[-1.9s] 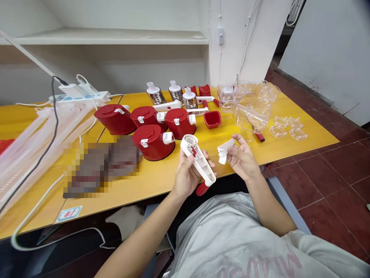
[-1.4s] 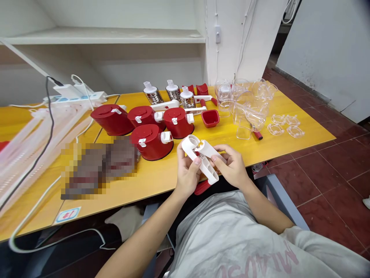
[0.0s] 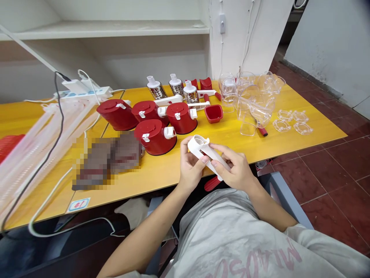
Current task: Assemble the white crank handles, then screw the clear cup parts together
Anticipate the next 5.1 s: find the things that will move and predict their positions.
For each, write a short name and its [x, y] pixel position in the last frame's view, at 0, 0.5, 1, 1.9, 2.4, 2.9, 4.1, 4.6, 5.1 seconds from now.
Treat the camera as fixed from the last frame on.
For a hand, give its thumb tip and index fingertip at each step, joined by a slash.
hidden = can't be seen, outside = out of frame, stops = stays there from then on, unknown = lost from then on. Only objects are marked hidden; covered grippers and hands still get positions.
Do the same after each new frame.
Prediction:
white handle cover plate: [213, 156] [212, 157] [211, 158] [208, 159] [208, 160] [208, 160] [207, 171] [209, 172] [207, 167]
left hand: [208, 158]/[195, 140] [207, 158]/[196, 141] [206, 157]/[194, 141] [206, 159]/[195, 139] [206, 159]/[195, 138] [207, 156]/[196, 136] [211, 153]/[210, 136] [211, 154]/[210, 136] [203, 148]/[203, 133]
right hand: [212, 163]/[208, 146] [212, 164]/[206, 148] [211, 163]/[206, 146] [210, 165]/[203, 148] [210, 165]/[203, 149] [212, 164]/[203, 148] [221, 149]/[216, 146] [222, 147]/[218, 147] [210, 159]/[210, 164]

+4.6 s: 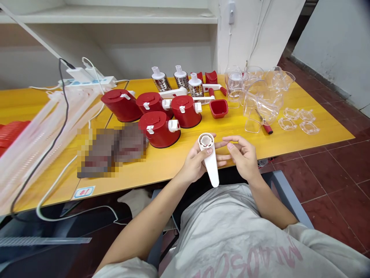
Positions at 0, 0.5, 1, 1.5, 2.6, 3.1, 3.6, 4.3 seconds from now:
white crank handle with red grip: [210, 160] [207, 155] [215, 155] [214, 154] [213, 153] [214, 147] [225, 146] [230, 150]
white handle cover plate: [212, 167] [210, 162] [218, 161] [218, 160] [217, 160] [219, 148] [229, 143] [231, 147]
left hand: [215, 149]/[214, 131] [208, 142]/[207, 128] [217, 145]/[221, 138] [217, 145]/[220, 136] [220, 146]/[223, 140] [204, 140]/[210, 136] [220, 154]/[209, 140] [231, 160]/[225, 154]
right hand: [226, 143]/[222, 142] [213, 154]/[213, 159] [213, 153]/[215, 158] [212, 153]/[215, 159] [208, 155]/[212, 157] [236, 151]/[215, 138] [244, 139]/[225, 139] [230, 156]/[229, 145]

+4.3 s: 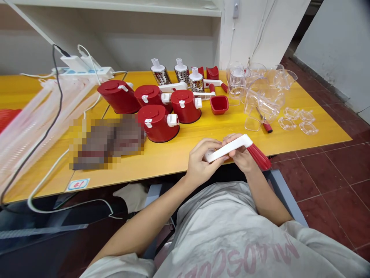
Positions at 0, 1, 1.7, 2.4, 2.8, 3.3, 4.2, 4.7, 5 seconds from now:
white crank handle with red grip: [230, 148] [221, 155] [224, 152] [223, 152] [225, 152] [220, 154] [219, 154] [222, 153] [221, 151]
white handle cover plate: [230, 144] [221, 153] stops
left hand: [230, 157]/[224, 151] [219, 157]/[223, 158] [228, 158]/[224, 168] [230, 157]/[223, 165] [231, 157]/[226, 169] [231, 155]/[225, 168] [226, 154]/[220, 164] [226, 156]/[226, 160] [209, 141]/[223, 157]
right hand: [229, 153]/[229, 142] [227, 152]/[211, 144] [225, 147]/[220, 144] [232, 137]/[220, 145] [234, 136]/[220, 145] [218, 147]/[215, 142] [227, 142]/[216, 140] [239, 131]/[220, 142] [240, 139]/[226, 141]

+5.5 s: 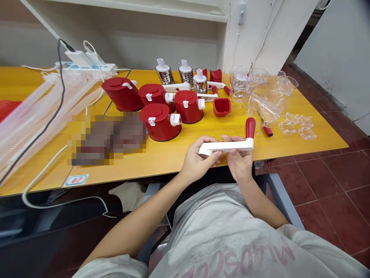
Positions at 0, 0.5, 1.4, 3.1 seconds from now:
white crank handle with red grip: [227, 147] [230, 148] [229, 151] [285, 131]
white handle cover plate: [230, 150] [232, 151] [232, 154] [285, 130]
left hand: [227, 155]/[216, 146] [223, 152]/[218, 148] [221, 154]/[216, 148] [226, 163]/[227, 166]
right hand: [232, 150]/[231, 139] [225, 151]/[231, 145] [225, 152]/[229, 147] [281, 138]/[287, 130]

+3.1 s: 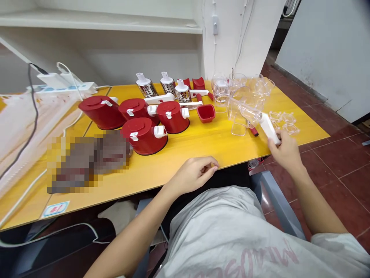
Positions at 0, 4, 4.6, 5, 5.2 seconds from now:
white crank handle with red grip: [269, 129] [259, 130] stops
white crank handle with red grip: hidden [172, 147] [174, 147] [177, 145] [181, 148]
white handle cover plate: hidden [139, 87] [196, 123] [195, 127] [184, 128]
left hand: [215, 168]/[217, 171] [182, 148]/[171, 136] [189, 148]/[176, 134] [186, 146]/[175, 129] [184, 148]/[184, 130]
right hand: [267, 136]/[272, 127] [144, 84]/[144, 84] [201, 108]/[203, 109] [198, 125]/[201, 116] [196, 137]/[195, 134]

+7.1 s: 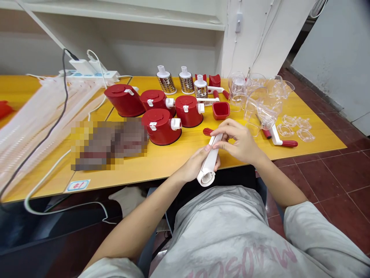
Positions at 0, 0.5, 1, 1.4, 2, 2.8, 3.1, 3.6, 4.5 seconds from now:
white handle cover plate: [213, 154] [213, 154] [212, 156] [212, 157] [211, 160] stops
left hand: [212, 142]/[216, 167] [216, 146]/[218, 167] [218, 153]/[217, 163] [217, 153]/[217, 162] [219, 154]/[218, 155] [218, 154]/[219, 157] [220, 163]/[220, 158] stops
right hand: [211, 146]/[210, 137] [214, 146]/[213, 137] [220, 150]/[206, 141] [220, 150]/[207, 142] [221, 149]/[212, 146] [220, 150]/[211, 147] [221, 150]/[211, 148] [220, 150]/[211, 149] [219, 153]/[210, 148]

